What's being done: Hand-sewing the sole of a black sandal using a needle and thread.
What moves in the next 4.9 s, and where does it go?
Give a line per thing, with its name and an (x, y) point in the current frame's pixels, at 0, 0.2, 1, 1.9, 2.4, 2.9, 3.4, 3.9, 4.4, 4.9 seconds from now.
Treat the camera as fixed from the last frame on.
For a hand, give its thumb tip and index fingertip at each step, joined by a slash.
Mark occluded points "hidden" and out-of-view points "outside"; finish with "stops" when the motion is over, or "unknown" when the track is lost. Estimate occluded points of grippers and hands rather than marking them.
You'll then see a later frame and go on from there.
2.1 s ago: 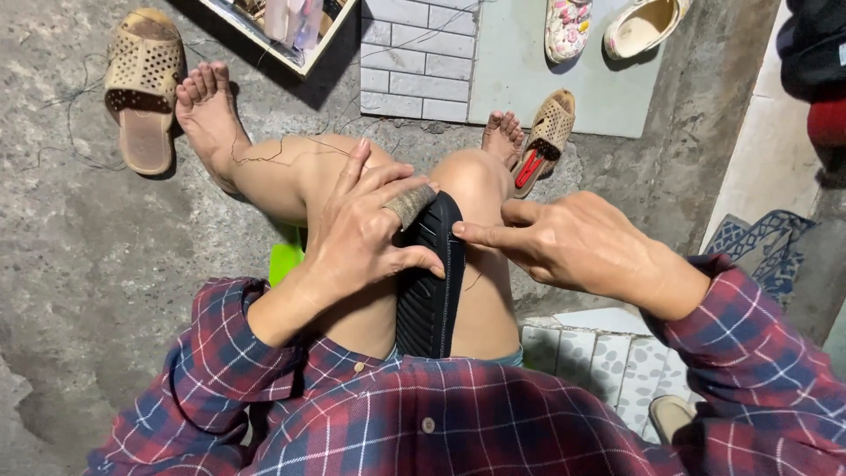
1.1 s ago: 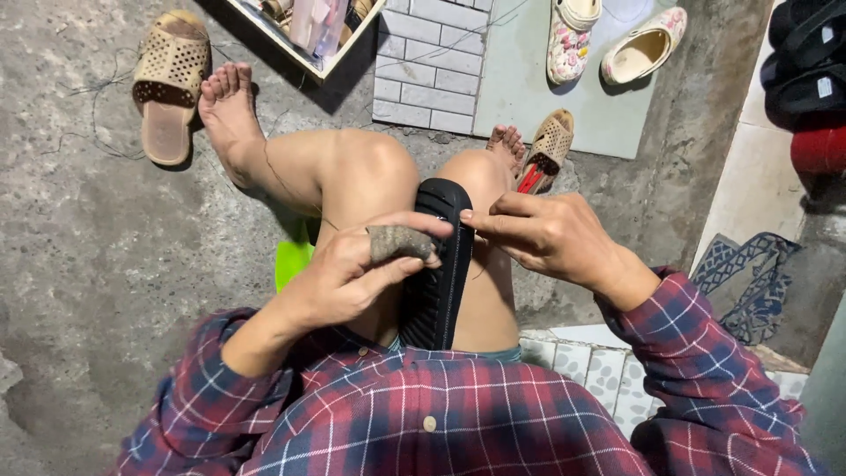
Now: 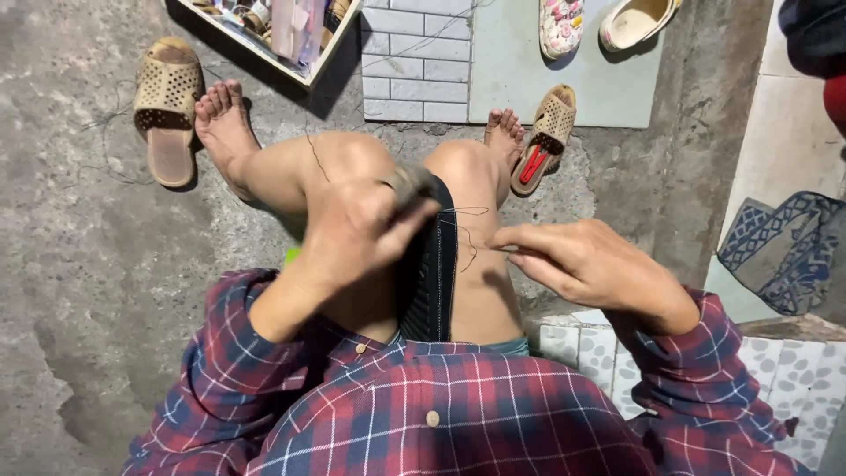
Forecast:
wooden-handled sewing awl: (516, 250) (515, 221) (601, 222) (478, 200) (478, 228) (475, 228) (460, 217) (462, 227) (467, 229) (494, 251)
black sewing thread: (324, 169) (341, 182) (326, 188) (416, 161) (379, 170) (301, 132) (301, 132) (269, 190) (283, 187) (407, 196)
left hand: (429, 204)/(394, 215) (458, 230)/(422, 242) (404, 238)/(388, 230) outside/(406, 17) (326, 118)/(295, 101) (429, 260)/(369, 224) (435, 248)/(377, 207) (388, 269)/(373, 267) (408, 241)/(406, 220) (387, 188)/(358, 187)
right hand: (520, 255)/(485, 240) (527, 239)/(504, 221) (571, 216)/(555, 203) (449, 214)/(448, 212) (484, 245)/(448, 216) (486, 241)/(447, 216) (466, 229)/(439, 209) (465, 233)/(443, 225) (469, 236)/(442, 223) (504, 258)/(475, 239)

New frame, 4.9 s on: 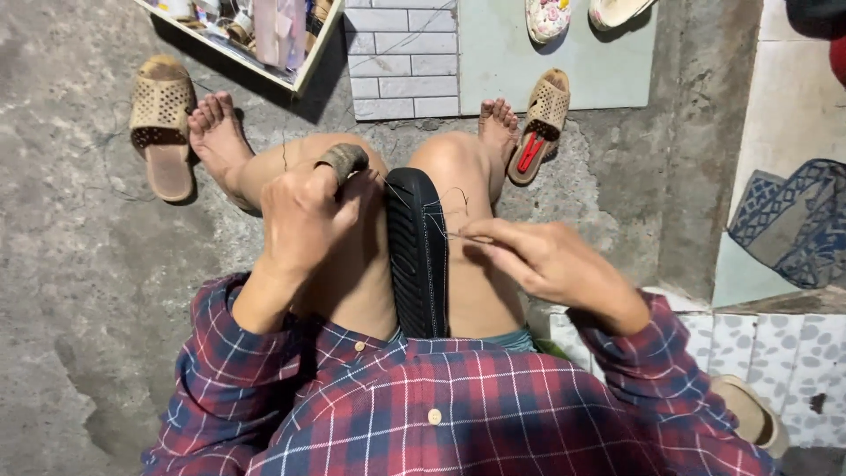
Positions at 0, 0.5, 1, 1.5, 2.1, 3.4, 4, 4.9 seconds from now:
wooden-handled sewing awl: (481, 241) (480, 246) (463, 226) (460, 227) (521, 289) (467, 218) (524, 185) (538, 157)
black sewing thread: (394, 192) (326, 177) (452, 201) (449, 200) (429, 219) (381, 162) (389, 208) (388, 204)
left hand: (371, 185)/(342, 186) (433, 231)/(399, 236) (415, 193)/(392, 193) (422, 187)/(404, 182) (415, 185)/(398, 174) outside/(307, 26) (346, 232)/(330, 193) (394, 226)/(382, 193)
right hand: (491, 247)/(462, 230) (481, 251)/(463, 240) (466, 233)/(449, 221) (464, 237)/(458, 235) (477, 291)/(471, 291) (442, 214)/(433, 209) (512, 194)/(522, 178) (508, 162)/(512, 159)

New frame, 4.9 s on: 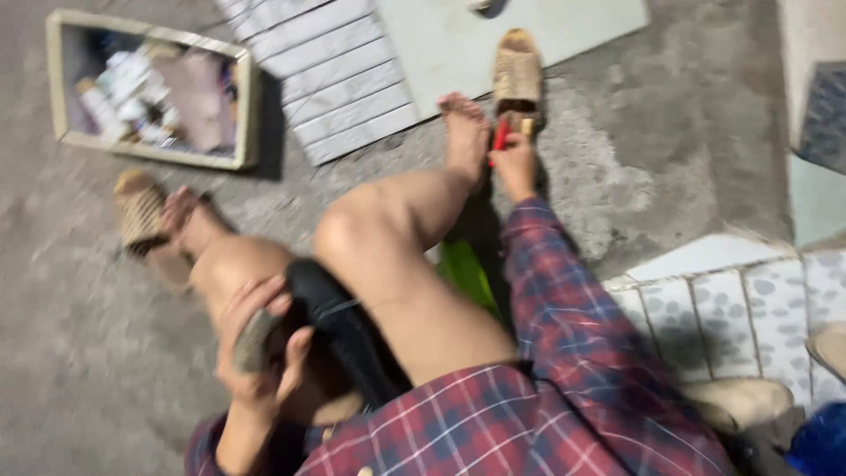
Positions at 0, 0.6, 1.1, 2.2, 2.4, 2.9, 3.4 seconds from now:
black sandal: (346, 331) (346, 331) (346, 331) (346, 331) (346, 331) (369, 333) (266, 284)
red thread snips: (501, 135) (441, 307) (326, 426) (266, 413) (275, 386) (291, 337) outside
black sewing thread: (210, 408) outside outside outside outside outside outside
left hand: (306, 332)/(285, 300) (318, 317)/(312, 305) (297, 324)/(254, 311) (299, 334)/(275, 334) (290, 333)/(281, 324) (198, 349)/(156, 331) (257, 391)/(275, 325)
right hand: (494, 149)/(500, 143) (437, 264)/(420, 230) (350, 336)/(336, 316) (326, 341)/(313, 325) (324, 321)/(332, 317) (308, 313)/(289, 258) (388, 424)/outside

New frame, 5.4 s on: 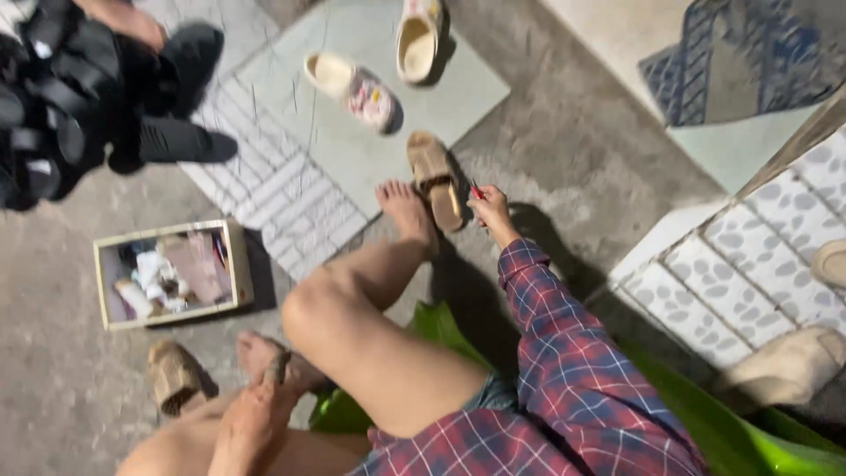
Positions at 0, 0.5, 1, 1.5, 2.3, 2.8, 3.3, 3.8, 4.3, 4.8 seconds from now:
red thread snips: (477, 192) (445, 201) (445, 207) (445, 207) (445, 207) (445, 207) (445, 207) (445, 207) (445, 207) hidden
left hand: (245, 339)/(232, 355) (361, 251)/(336, 251) (394, 350)/(401, 362) (408, 363)/(398, 305) unknown
right hand: (469, 201)/(475, 191) (440, 206)/(454, 189) (371, 316)/(357, 290) (436, 202)/(435, 204) (400, 270)/(423, 283) outside (233, 404)/(209, 402) (42, 326)/(47, 303) (214, 235)/(228, 213) (265, 132)/(276, 133)

